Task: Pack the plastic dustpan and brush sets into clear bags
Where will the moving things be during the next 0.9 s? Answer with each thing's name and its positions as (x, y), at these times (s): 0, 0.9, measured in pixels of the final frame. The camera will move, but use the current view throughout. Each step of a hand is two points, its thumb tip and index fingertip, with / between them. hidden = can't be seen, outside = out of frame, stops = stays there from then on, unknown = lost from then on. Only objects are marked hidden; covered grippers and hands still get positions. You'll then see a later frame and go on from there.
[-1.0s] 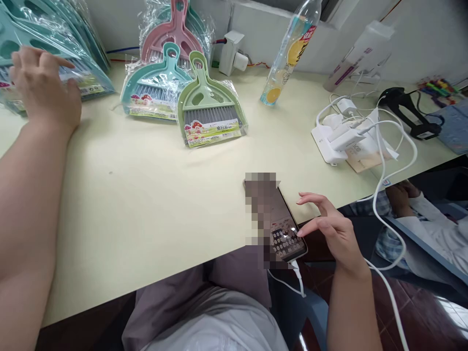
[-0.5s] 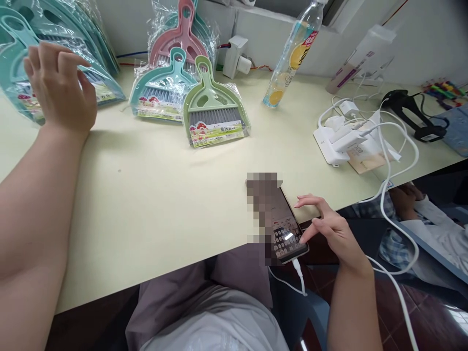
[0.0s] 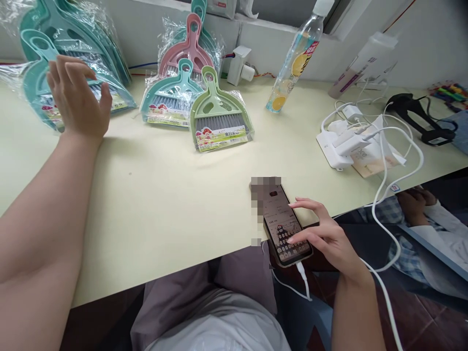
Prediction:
left hand: (108, 90)/(99, 78) (115, 93)/(115, 88)

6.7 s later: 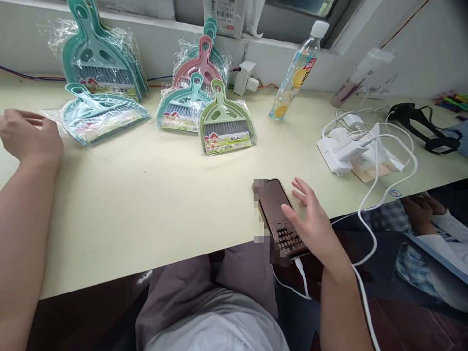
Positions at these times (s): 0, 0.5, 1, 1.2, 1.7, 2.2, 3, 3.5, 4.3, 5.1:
black smartphone: (282, 217) (287, 198) (302, 163) stops
bagged teal dustpan set: (102, 115) (107, 117) (87, 115) (77, 77) (91, 80) (102, 82) (99, 78) (101, 54) (105, 55) (100, 50)
green dustpan and brush set: (227, 124) (227, 124) (223, 129) (222, 129) (222, 128) (217, 131) (189, 125) (188, 123) (192, 124) (191, 127)
clear plastic bag: (228, 126) (228, 126) (223, 130) (222, 131) (222, 130) (217, 132) (190, 126) (188, 124) (192, 126) (192, 128)
colorful paper label: (228, 142) (228, 142) (223, 144) (219, 146) (220, 145) (216, 148) (189, 143) (188, 142) (192, 143) (193, 142)
left hand: (48, 116)/(33, 122) (94, 132)/(71, 128) (68, 122)/(63, 114) (67, 104)/(54, 90) (84, 101)/(71, 88) (81, 89)/(58, 79) (125, 127)/(124, 110) (116, 96)/(117, 77) (114, 89)/(101, 56) (121, 107)/(120, 102)
right hand: (283, 206)/(294, 177) (272, 191)/(278, 154) (242, 140)/(246, 121) (218, 138)/(225, 120) (229, 132)/(241, 119) (227, 132)/(246, 119) (202, 128)/(218, 114) (201, 127)/(216, 112) (203, 127)/(215, 113) (266, 119)/(270, 109)

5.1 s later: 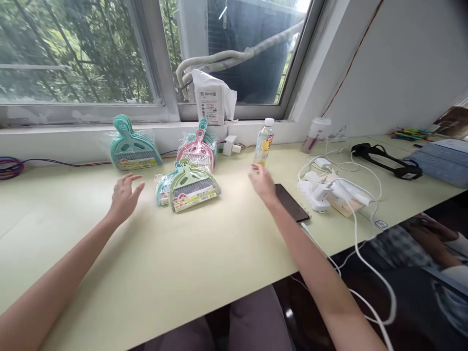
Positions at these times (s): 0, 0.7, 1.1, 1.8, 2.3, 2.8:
bagged teal dustpan set: (135, 151) (132, 149) (134, 149) (133, 149) (124, 161) (131, 148)
left hand: (142, 183)/(142, 177) (141, 162)/(128, 148) (142, 168)/(129, 151) (129, 179)/(120, 166) (127, 174)/(115, 163) (146, 157)/(125, 143)
right hand: (250, 175)/(252, 168) (271, 196)/(285, 182) (272, 195)/(285, 189) (293, 190)/(284, 194) (289, 195)/(280, 199) (289, 195)/(280, 201)

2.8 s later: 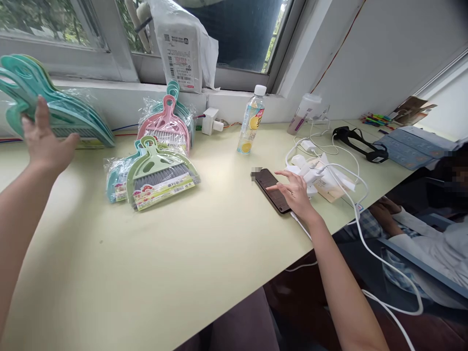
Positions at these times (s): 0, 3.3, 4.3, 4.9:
bagged teal dustpan set: (51, 117) (59, 126) stops
left hand: (83, 133)/(38, 108) (116, 189)/(109, 178) stops
right hand: (278, 183)/(268, 189) (289, 180)/(279, 181) stops

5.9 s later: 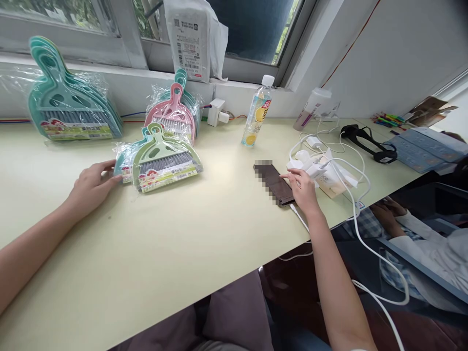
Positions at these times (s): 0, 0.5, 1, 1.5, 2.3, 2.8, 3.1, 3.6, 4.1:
black smartphone: (275, 184) (275, 184) (275, 184) (275, 184) (267, 193) (245, 253) stops
right hand: (290, 174)/(281, 177) (290, 174)/(281, 176) (292, 173)/(282, 177) (299, 171)/(286, 175) (260, 205)/(276, 175) (276, 247)/(266, 230) (274, 247)/(260, 242) (261, 233)/(246, 230) (253, 228)/(242, 232)

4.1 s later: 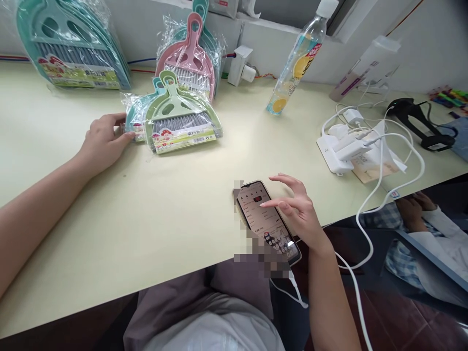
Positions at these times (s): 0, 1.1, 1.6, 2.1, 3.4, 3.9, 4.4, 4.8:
black smartphone: (267, 225) (288, 165) (301, 162) stops
green dustpan and brush set: (181, 117) (178, 122) (182, 129) (140, 127) (194, 103) (152, 104) (153, 183) (163, 181)
bagged light blue dustpan set: (138, 115) (134, 112) (137, 111) hidden (150, 112) stops
clear plastic bag: (182, 118) (179, 124) (182, 131) (139, 131) outside (30, 128) stops
colorful paper label: (184, 137) (187, 140) (186, 147) (152, 152) (208, 119) (199, 111) (245, 122) (274, 129)
left hand: (134, 133)/(129, 116) (157, 147)/(159, 141) (137, 121)/(128, 116) unknown
right hand: (277, 202)/(262, 205) (266, 152)/(274, 128) (205, 122)/(203, 117) (180, 140)/(160, 130) (204, 111)/(213, 113) (200, 97)/(195, 114) (282, 83)/(254, 109) (293, 184)/(333, 163)

